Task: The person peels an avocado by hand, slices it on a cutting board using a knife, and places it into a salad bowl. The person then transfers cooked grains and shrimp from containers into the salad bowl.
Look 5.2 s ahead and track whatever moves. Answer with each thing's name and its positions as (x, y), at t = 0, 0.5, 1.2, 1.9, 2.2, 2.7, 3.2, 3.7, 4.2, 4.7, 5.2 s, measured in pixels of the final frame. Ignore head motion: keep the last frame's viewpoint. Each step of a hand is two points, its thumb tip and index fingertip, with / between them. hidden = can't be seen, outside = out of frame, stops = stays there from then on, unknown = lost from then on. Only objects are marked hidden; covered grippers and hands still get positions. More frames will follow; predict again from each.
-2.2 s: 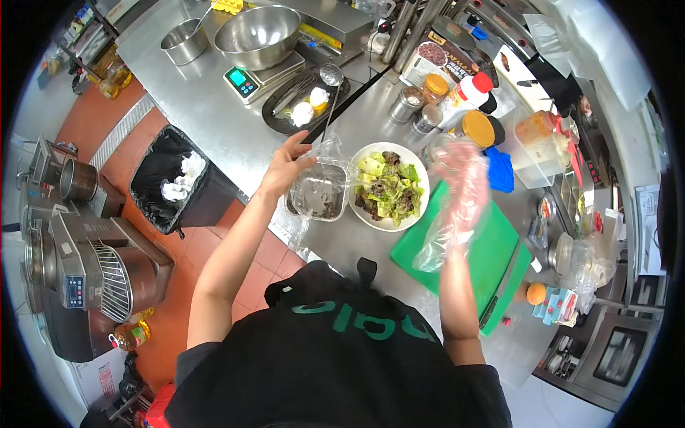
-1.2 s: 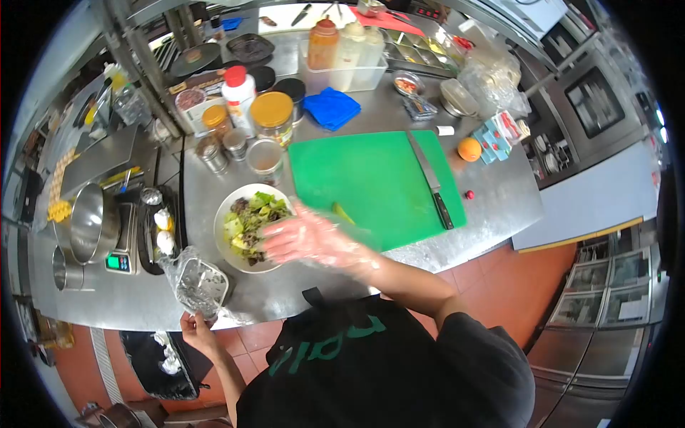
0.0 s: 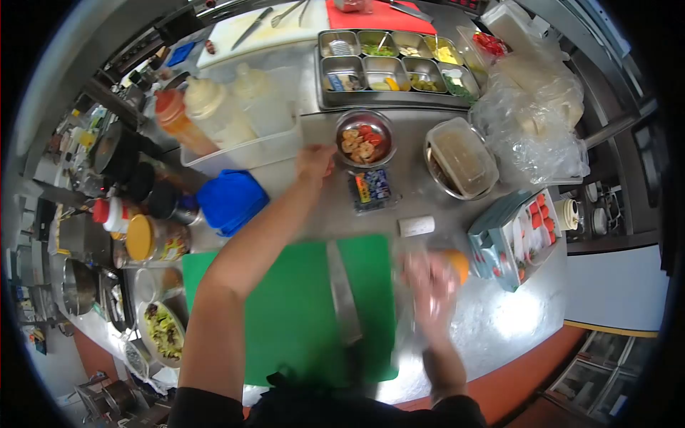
small round steel bowl: (364, 138) (362, 110) (207, 386) (152, 376) (157, 374) (159, 371) (159, 368) (162, 377) (161, 379) (162, 380) (169, 385)
cherry tomato half: hidden hidden hidden hidden hidden hidden hidden hidden hidden (149, 383) (166, 377)
left hand: (332, 154)/(329, 154) (335, 128)/(325, 112) (203, 397)/(195, 379) (155, 389)/(149, 377) (157, 386)/(152, 373) (158, 383)/(154, 371) (160, 382)/(155, 370) (162, 390)/(157, 377) (162, 392)/(157, 379) (163, 393)/(159, 382) (167, 396)/(163, 384)
right hand: (410, 261)/(403, 261) (440, 305)/(432, 304) (214, 391)/(203, 381) (155, 345)/(150, 341) (147, 373)/(141, 366) (143, 359)/(137, 354) (137, 354)/(130, 349) (158, 375)/(150, 371) (158, 379)/(150, 371) (140, 367)/(133, 362) (174, 387)/(163, 381)

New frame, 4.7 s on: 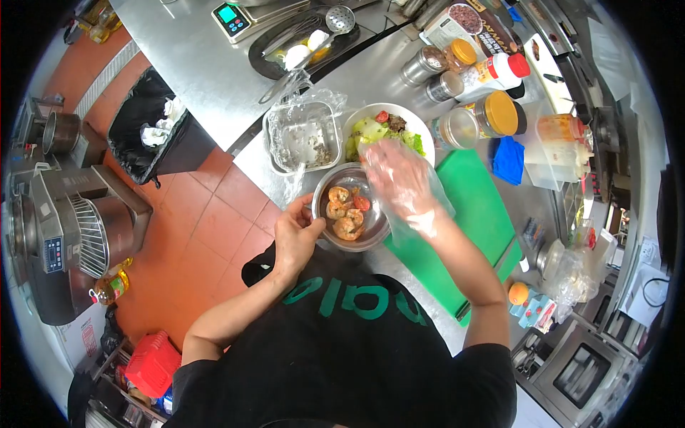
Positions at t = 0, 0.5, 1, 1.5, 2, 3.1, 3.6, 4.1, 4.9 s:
small round steel bowl: (353, 207) (360, 221) (347, 219) (355, 218) (342, 217) (366, 191) (372, 191) (368, 191) (370, 198)
cherry tomato half: (362, 203) (371, 209) (382, 198) (393, 187) (393, 187) hidden hidden hidden hidden
cooked shrimp: (339, 195) (339, 195) (339, 195) (424, 166) (417, 173) hidden hidden hidden hidden
cooked shrimp: (355, 216) (355, 216) (355, 216) (355, 216) (355, 216) (379, 183) (384, 165) (386, 118) (396, 120)
left hand: (321, 221)/(319, 198) (326, 230)/(325, 207) (316, 231)/(311, 208) (324, 230)/(319, 206) (309, 232)/(303, 209) (333, 208)/(328, 183) (342, 205)/(337, 181) (339, 206)/(334, 183) (339, 213)/(335, 190)
right hand: (369, 171)/(365, 153) (378, 231)/(366, 212) (377, 214)/(376, 193) (427, 181)/(431, 170) (428, 190)/(429, 175) (385, 184)/(382, 166) (394, 177)/(386, 160) (398, 126)/(400, 109) (402, 124)/(407, 121)

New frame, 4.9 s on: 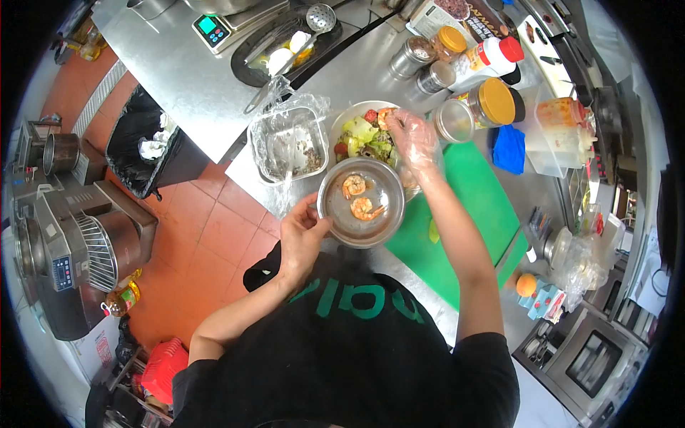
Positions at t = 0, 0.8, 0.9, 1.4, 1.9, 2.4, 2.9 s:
small round steel bowl: (361, 202) (348, 229) (344, 229) (333, 233) (329, 231) (326, 233) (311, 233)
cooked shrimp: (353, 186) (355, 154) (348, 143) (345, 152) (342, 160) stops
cooked shrimp: (365, 210) (365, 210) (365, 210) (365, 210) (365, 210) (369, 226) hidden
left hand: (330, 220)/(325, 196) (319, 246)/(311, 221) (315, 247)/(308, 223) (303, 252)/(296, 228) (300, 251)/(294, 230) (294, 253)/(288, 232) (281, 256)/(273, 237)
right hand: (391, 122)/(397, 118) (361, 168)/(359, 151) (358, 151)/(356, 134) (346, 149)/(338, 135) (356, 219)/(338, 201) (361, 238)/(358, 215) (372, 213)/(364, 199)

